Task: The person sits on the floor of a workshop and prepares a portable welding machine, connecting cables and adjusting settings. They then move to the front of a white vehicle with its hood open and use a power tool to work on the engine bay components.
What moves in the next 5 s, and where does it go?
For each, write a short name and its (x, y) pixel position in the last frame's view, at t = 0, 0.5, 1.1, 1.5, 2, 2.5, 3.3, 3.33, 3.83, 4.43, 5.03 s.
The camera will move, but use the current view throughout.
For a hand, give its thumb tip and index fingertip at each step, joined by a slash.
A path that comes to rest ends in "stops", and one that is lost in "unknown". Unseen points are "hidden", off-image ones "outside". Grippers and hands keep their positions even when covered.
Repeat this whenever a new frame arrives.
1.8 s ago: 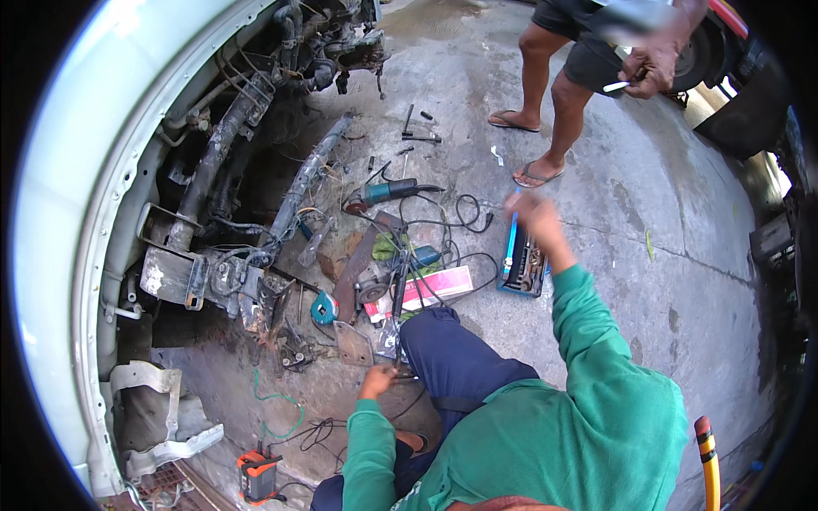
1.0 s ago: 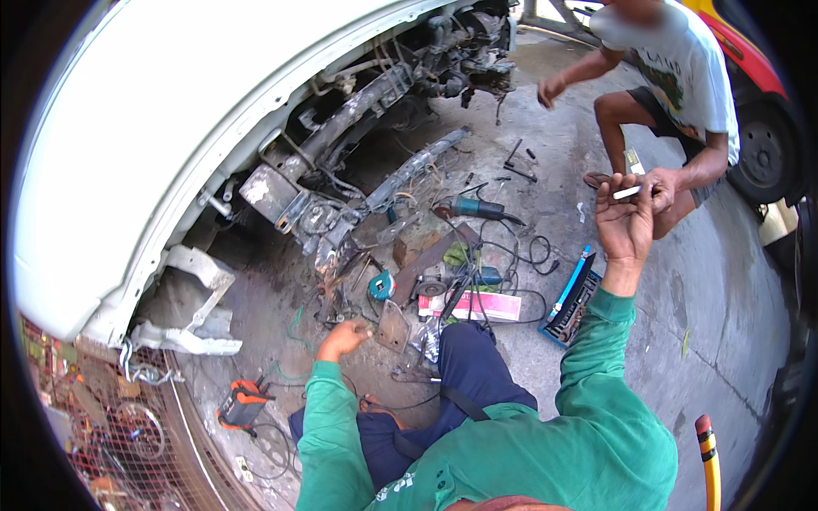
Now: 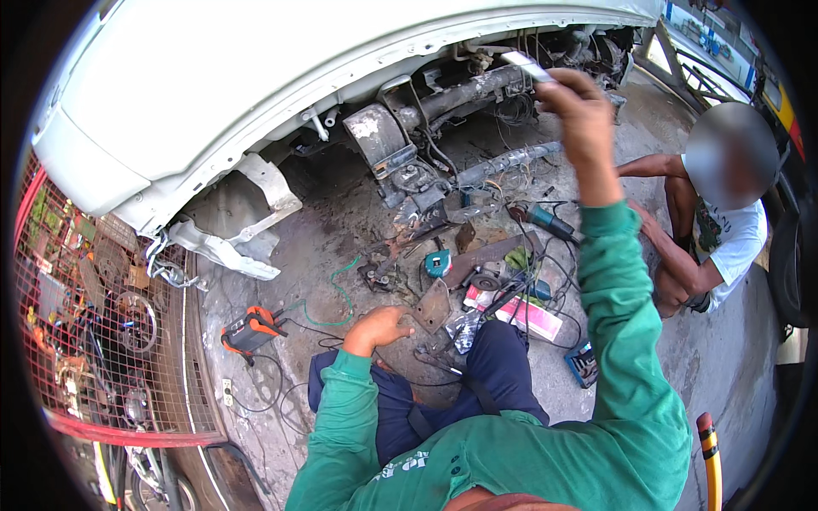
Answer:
single white cigarette: (527, 66) (393, 95) (392, 84) (393, 81) (393, 77) (419, 70) (550, 87) (549, 87) (535, 83) (522, 86) (520, 85)
left hand: (411, 332)/(408, 311) (407, 322)/(402, 301) (410, 320)/(406, 299) (410, 320)/(406, 300) (408, 319)/(405, 298) (406, 313)/(402, 292) (403, 326)/(402, 304) (403, 325)/(402, 304) (407, 318)/(407, 297) stops
right hand: (545, 85)/(546, 74) (405, 99)/(407, 92) (405, 69)/(418, 63) (400, 72)/(415, 67) (395, 75)/(415, 63) (440, 61)/(449, 59) (563, 90)/(562, 90) (561, 89)/(559, 89) (553, 82)/(556, 82) (540, 82)/(539, 80) (521, 85)/(541, 77)

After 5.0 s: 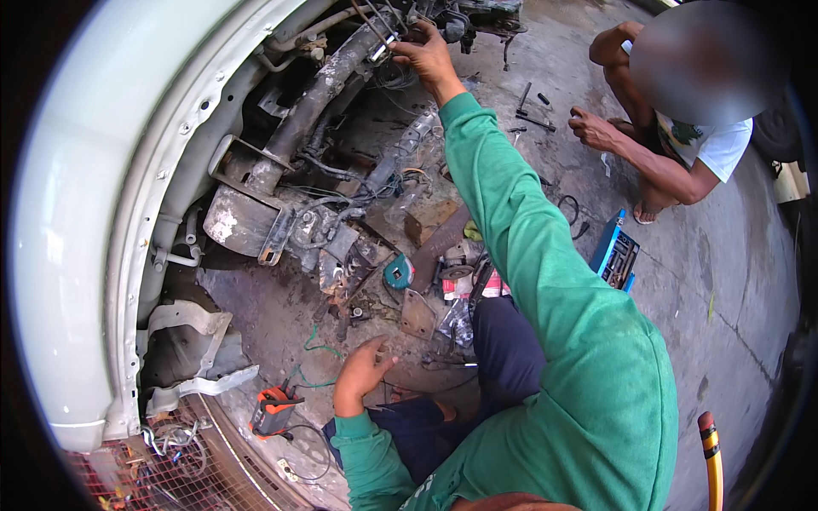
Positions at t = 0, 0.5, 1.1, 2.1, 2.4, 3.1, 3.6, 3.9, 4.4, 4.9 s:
left hand: (394, 361)/(385, 338) (395, 365)/(384, 341) (392, 365)/(381, 342) (394, 360)/(384, 343) (396, 359)/(386, 339) (397, 357)/(387, 336) (383, 349)/(372, 357) (382, 363)/(372, 346) (387, 365)/(377, 347) (391, 366)/(380, 347)
right hand: (387, 45)/(409, 23) (564, 104)/(578, 92) (588, 135)/(592, 127) (437, 103)/(444, 75) (371, 82)/(386, 55) (358, 86)/(384, 59) (530, 156)/(533, 157) (573, 144)/(573, 156) (596, 122)/(603, 122) (590, 123)/(597, 120)

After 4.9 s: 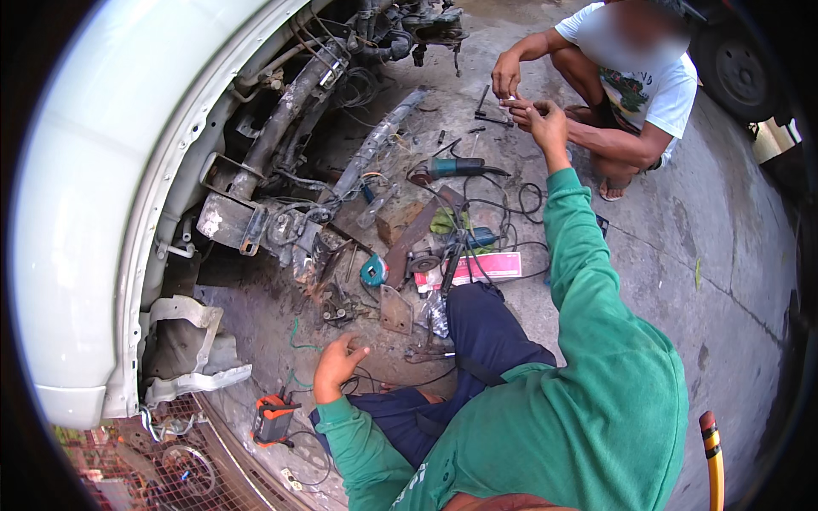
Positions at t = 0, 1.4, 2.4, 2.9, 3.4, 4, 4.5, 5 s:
small bunch of white cigarettes: hidden hidden (504, 74) (513, 88) (410, 159) (361, 137) (329, 101) (316, 66)
left hand: (366, 352)/(356, 336) (368, 350)/(356, 333) (369, 351)/(358, 334) (378, 322)/(372, 305) (407, 174)/(408, 149) (356, 151)/(348, 140) (327, 121)/(319, 111) (311, 79)/(309, 75)
right hand: (527, 108)/(536, 105) (522, 119)/(532, 102) (504, 80)/(516, 82) (502, 99)/(500, 109) (413, 166)/(423, 179) (359, 141)/(359, 150) (324, 108)/(327, 115) (313, 73)/(309, 76)

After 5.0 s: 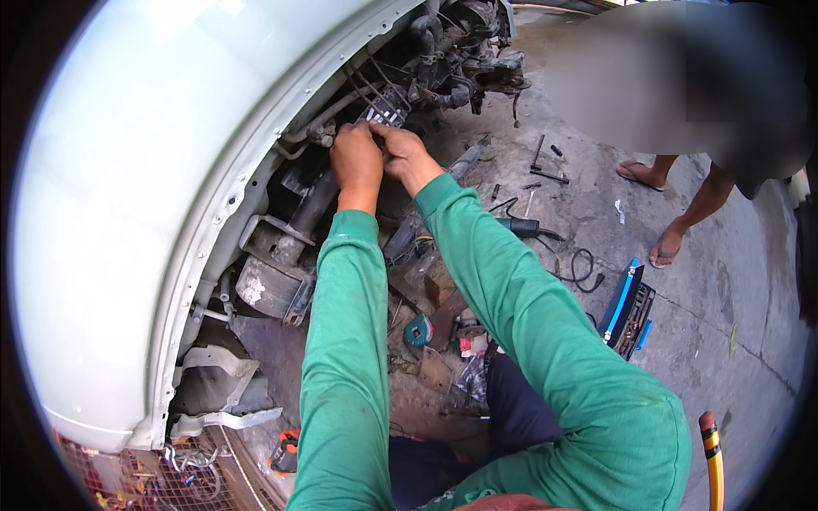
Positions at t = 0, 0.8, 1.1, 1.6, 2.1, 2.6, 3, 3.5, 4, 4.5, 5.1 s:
small bunch of white cigarettes: (376, 115) (397, 115) (399, 117) (396, 120) (397, 118) (379, 139) hidden hidden hidden hidden hidden
rusty steel plate with holes: (435, 372) (435, 372) (435, 372) (435, 372) (435, 372) (435, 372) (435, 372) (435, 372) (441, 366) (435, 374) (323, 409)
left hand: (370, 130)/(367, 123) (390, 127)/(382, 123) (389, 123)/(388, 122) (390, 130)/(389, 127) (393, 132)/(388, 123) (371, 296)/(358, 285) (299, 458)/(292, 452) (402, 411)/(393, 401) (428, 375)/(421, 367) (435, 378)/(426, 377) (299, 411)/(304, 400)
right hand: (372, 119)/(367, 122) (410, 123)/(401, 127) (409, 117)/(401, 119) (409, 126)/(400, 130) (691, 106)/(684, 104) (711, 217)/(703, 211) (525, 373)/(532, 349) (479, 366)/(480, 354) (458, 350)/(464, 336) (470, 346)/(472, 342) (452, 364)/(454, 359)

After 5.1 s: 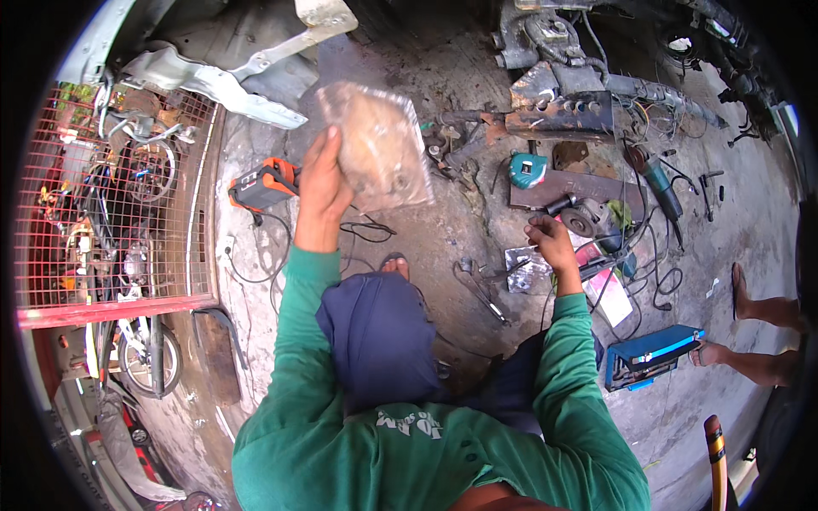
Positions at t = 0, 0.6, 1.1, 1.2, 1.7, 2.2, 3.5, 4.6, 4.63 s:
rusty steel plate with holes: (377, 147) (446, 81) (454, 39) (466, 30) (522, 48) (523, 49) (520, 50) (513, 38) (511, 36)
left hand: (339, 126)/(356, 119) (433, 46)/(461, 39) (438, 41)/(466, 31) (455, 29)/(483, 26) (495, 21)/(521, 31) (506, 28)/(530, 34) (514, 47)/(506, 34) (498, 25)/(513, 34) (499, 25)/(514, 33)
right hand: (529, 230)/(531, 227) (478, 129)/(463, 102) (447, 26)/(481, 29) (461, 16)/(505, 14) (469, 199)/(512, 168) (464, 227)/(490, 211) (425, 208)/(447, 179) (595, 230)/(603, 230) (601, 230)/(606, 233)

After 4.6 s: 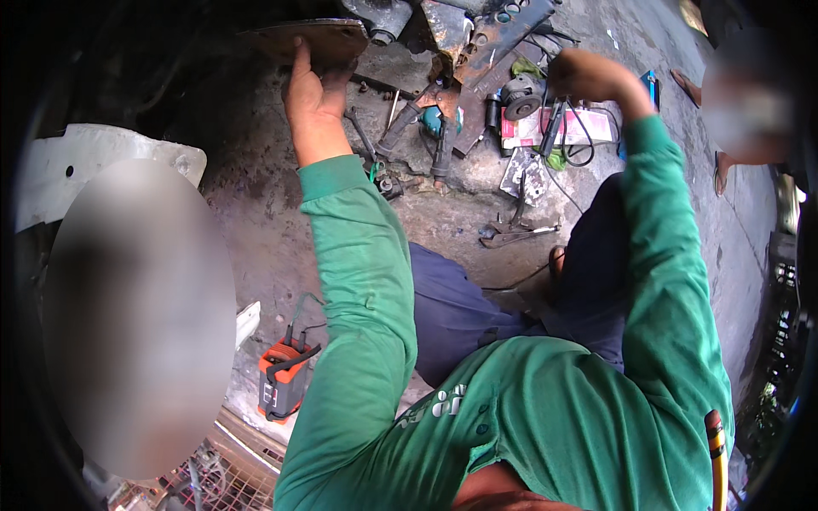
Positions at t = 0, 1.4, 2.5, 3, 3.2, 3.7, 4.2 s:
long steel bolt: (392, 109) (494, 248) (249, 125) (234, 175) (241, 144) (265, 107) (269, 74)
left hand: (296, 40)/(307, 39) (311, 41)/(313, 40) (322, 56)/(308, 49) (279, 75)/(257, 65) (286, 66)/(265, 57) (303, 48)/(299, 43) (315, 54)/(304, 52)
right hand: (556, 95)/(558, 93) (495, 264)/(496, 254) (240, 139)/(234, 152) (215, 177)/(216, 180) (229, 167)/(228, 167) (256, 139)/(256, 135) (259, 90)/(258, 94)

